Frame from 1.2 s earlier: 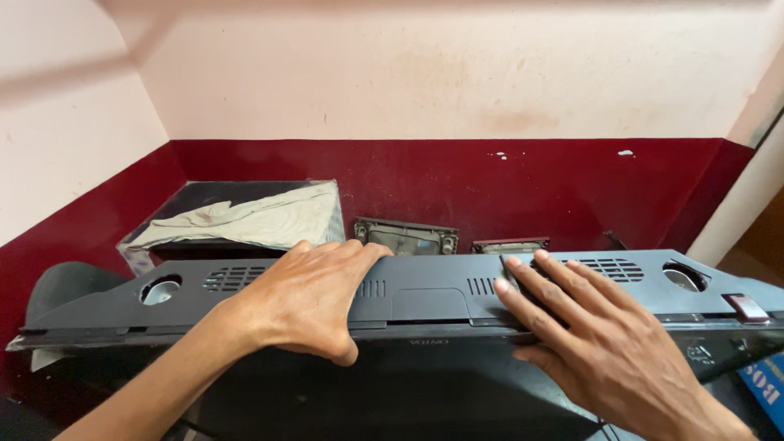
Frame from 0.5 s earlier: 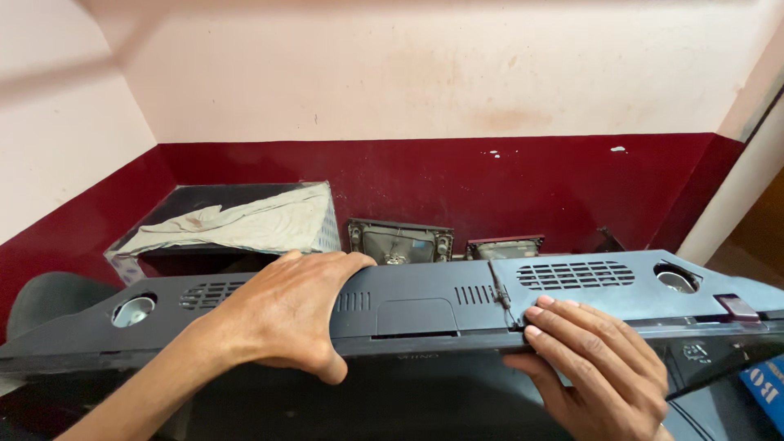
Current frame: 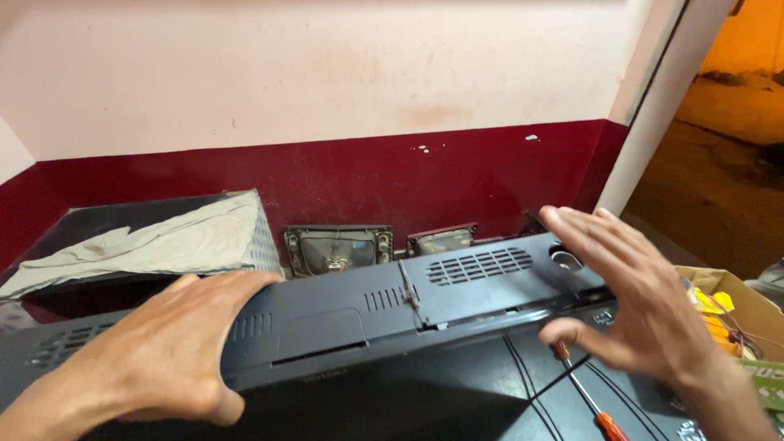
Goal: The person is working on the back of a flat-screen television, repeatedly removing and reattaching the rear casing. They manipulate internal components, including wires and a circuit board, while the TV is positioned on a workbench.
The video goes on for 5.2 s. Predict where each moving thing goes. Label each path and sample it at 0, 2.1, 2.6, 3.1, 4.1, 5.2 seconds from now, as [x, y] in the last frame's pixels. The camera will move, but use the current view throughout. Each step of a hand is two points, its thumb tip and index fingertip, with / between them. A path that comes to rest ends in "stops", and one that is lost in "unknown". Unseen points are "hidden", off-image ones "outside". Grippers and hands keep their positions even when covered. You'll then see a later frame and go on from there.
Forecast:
flat-screen television: [355, 398] [320, 371] [323, 383] [339, 422] outside outside
black plastic TV rear casing: [318, 312] [322, 271] [329, 280] [337, 313] outside outside
left hand: [224, 409]/[257, 295] outside outside outside outside outside

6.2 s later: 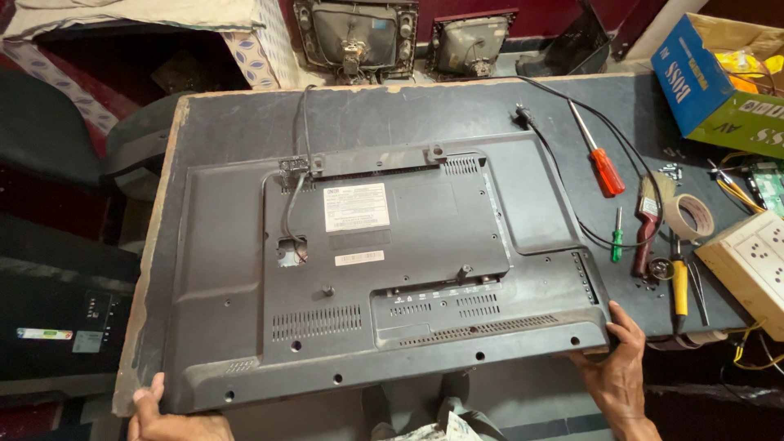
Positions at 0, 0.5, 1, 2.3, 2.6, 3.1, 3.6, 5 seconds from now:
flat-screen television: [380, 269] [390, 262] [387, 269] [386, 265] [380, 265] [347, 261] [367, 261] [356, 260]
black plastic TV rear casing: [386, 260] [389, 254] [386, 259] [386, 256] [382, 253] [348, 255] [368, 255] [356, 260]
left hand: [170, 386]/[136, 390] [155, 376]/[170, 372] [298, 327]/[278, 299] [403, 372]/[419, 327] [416, 371]/[420, 323] [416, 375]/[423, 321] [418, 380]/[424, 334] [418, 363]/[413, 346]
right hand: [569, 351]/[612, 324] [564, 350]/[609, 324] [537, 330]/[523, 285] [495, 363]/[492, 317] [493, 364]/[493, 315] [585, 340]/[597, 324] [600, 342]/[601, 325] [584, 307]/[573, 285]

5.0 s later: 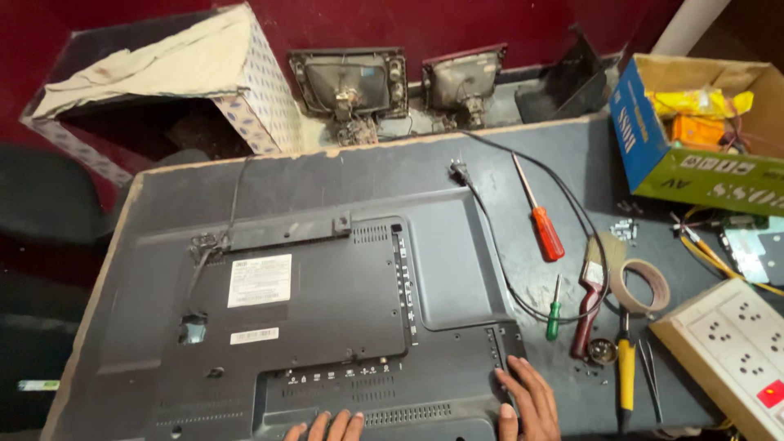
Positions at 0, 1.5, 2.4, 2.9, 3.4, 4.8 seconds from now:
flat-screen television: [300, 325] [284, 316] [276, 316] stops
black plastic TV rear casing: [300, 325] [274, 315] [255, 315] stops
black power cord: [236, 196] [236, 196] [207, 208] [172, 231] [201, 249] [194, 254]
small black cord cover plate: [208, 244] [208, 244] [179, 245] [99, 306] [121, 326] [155, 319]
left hand: [358, 435]/[354, 416] outside/[160, 419] [205, 254]/[191, 223] [145, 310]/[124, 298] [139, 338]/[119, 308] [173, 334]/[164, 300]
right hand: [509, 397]/[502, 370] [398, 420]/[406, 375] [226, 363]/[225, 345] [207, 339]/[212, 324] [153, 309]/[164, 309] [174, 306]/[177, 303]

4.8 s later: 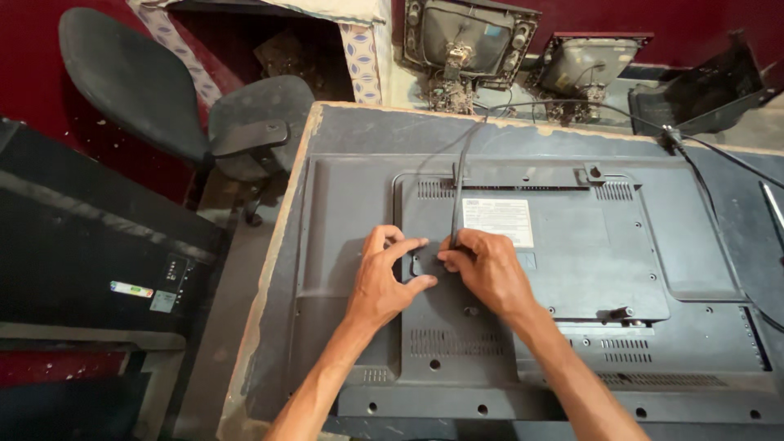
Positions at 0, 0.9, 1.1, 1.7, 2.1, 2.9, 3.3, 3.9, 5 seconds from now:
black power cord: [458, 196] [455, 199] [464, 200] [471, 198] [472, 198] [471, 197] [461, 198] [472, 177] [472, 177]
small black cord cover plate: [425, 262] [420, 263] [419, 262] [421, 260] [421, 261] [427, 262] [421, 264] [439, 252] [439, 252]
left hand: [432, 282]/[421, 242] [421, 280]/[414, 244] [421, 281]/[412, 245] [421, 281]/[412, 244] [423, 280]/[412, 244] [426, 283]/[417, 245] [415, 276]/[412, 232] [415, 280]/[387, 222] [510, 389]/[486, 318]
right hand: [447, 252]/[448, 248] [441, 257]/[441, 252] [445, 251]/[447, 252] [448, 262]/[449, 259] [449, 257]/[447, 253] [449, 254]/[452, 252] [426, 264]/[443, 258] [470, 263]/[476, 239] [660, 395]/[718, 361]

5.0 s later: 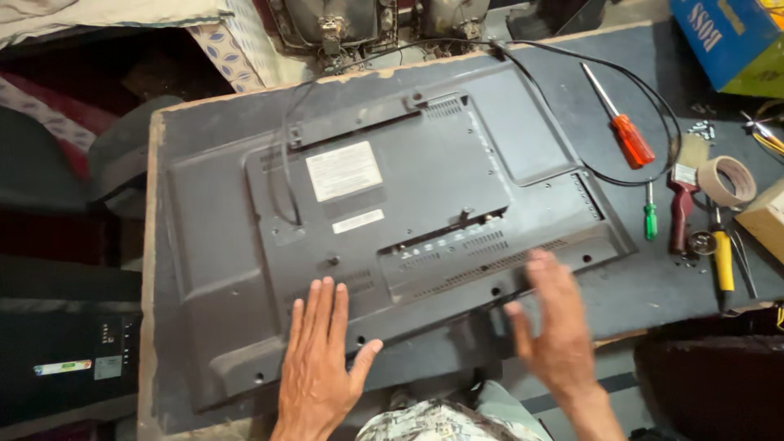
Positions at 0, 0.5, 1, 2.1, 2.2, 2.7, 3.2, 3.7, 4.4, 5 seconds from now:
flat-screen television: [380, 233] [399, 217] [423, 222] [428, 222] [428, 222] [429, 221] [421, 219] [428, 211] [407, 225] [469, 328]
black plastic TV rear casing: [386, 220] [403, 211] [434, 215] [442, 214] [441, 213] [438, 213] [428, 212] [434, 204] [400, 202] [437, 271]
left hand: [379, 340]/[341, 285] [438, 332]/[439, 268] [450, 340]/[438, 294] [463, 335]/[441, 294] [462, 335]/[441, 293] [462, 331]/[443, 292] [462, 328]/[443, 289] [438, 335]/[400, 296] [410, 319]/[389, 294] [399, 341]/[375, 315]
right hand: [510, 303]/[535, 260] [590, 278]/[660, 215] [611, 276]/[670, 218] [617, 269]/[639, 231] [614, 269]/[637, 232] [613, 270]/[633, 233] [612, 269]/[630, 236] [603, 284]/[641, 230] [552, 276]/[599, 219] [568, 280]/[580, 243]

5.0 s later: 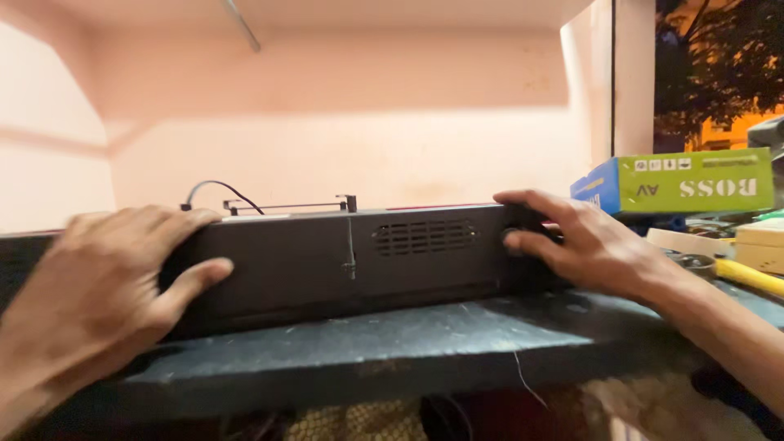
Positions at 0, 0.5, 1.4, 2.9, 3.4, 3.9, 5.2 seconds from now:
flat-screen television: [355, 306] [291, 277] stops
black plastic TV rear casing: [331, 251] [323, 263] [309, 248] [263, 163] [271, 149] [275, 152] [261, 152]
left hand: [228, 275]/[213, 221] [243, 227]/[216, 241] [239, 209]/[227, 218] [217, 107]/[194, 148] [233, 185]/[261, 107] [199, 166]/[254, 103] [217, 167]/[264, 98]
right hand: [503, 246]/[498, 198] [517, 207]/[499, 205] [505, 203]/[488, 193] [509, 194]/[489, 139] [500, 183]/[498, 126] [484, 268]/[447, 205] [411, 256]/[392, 201]

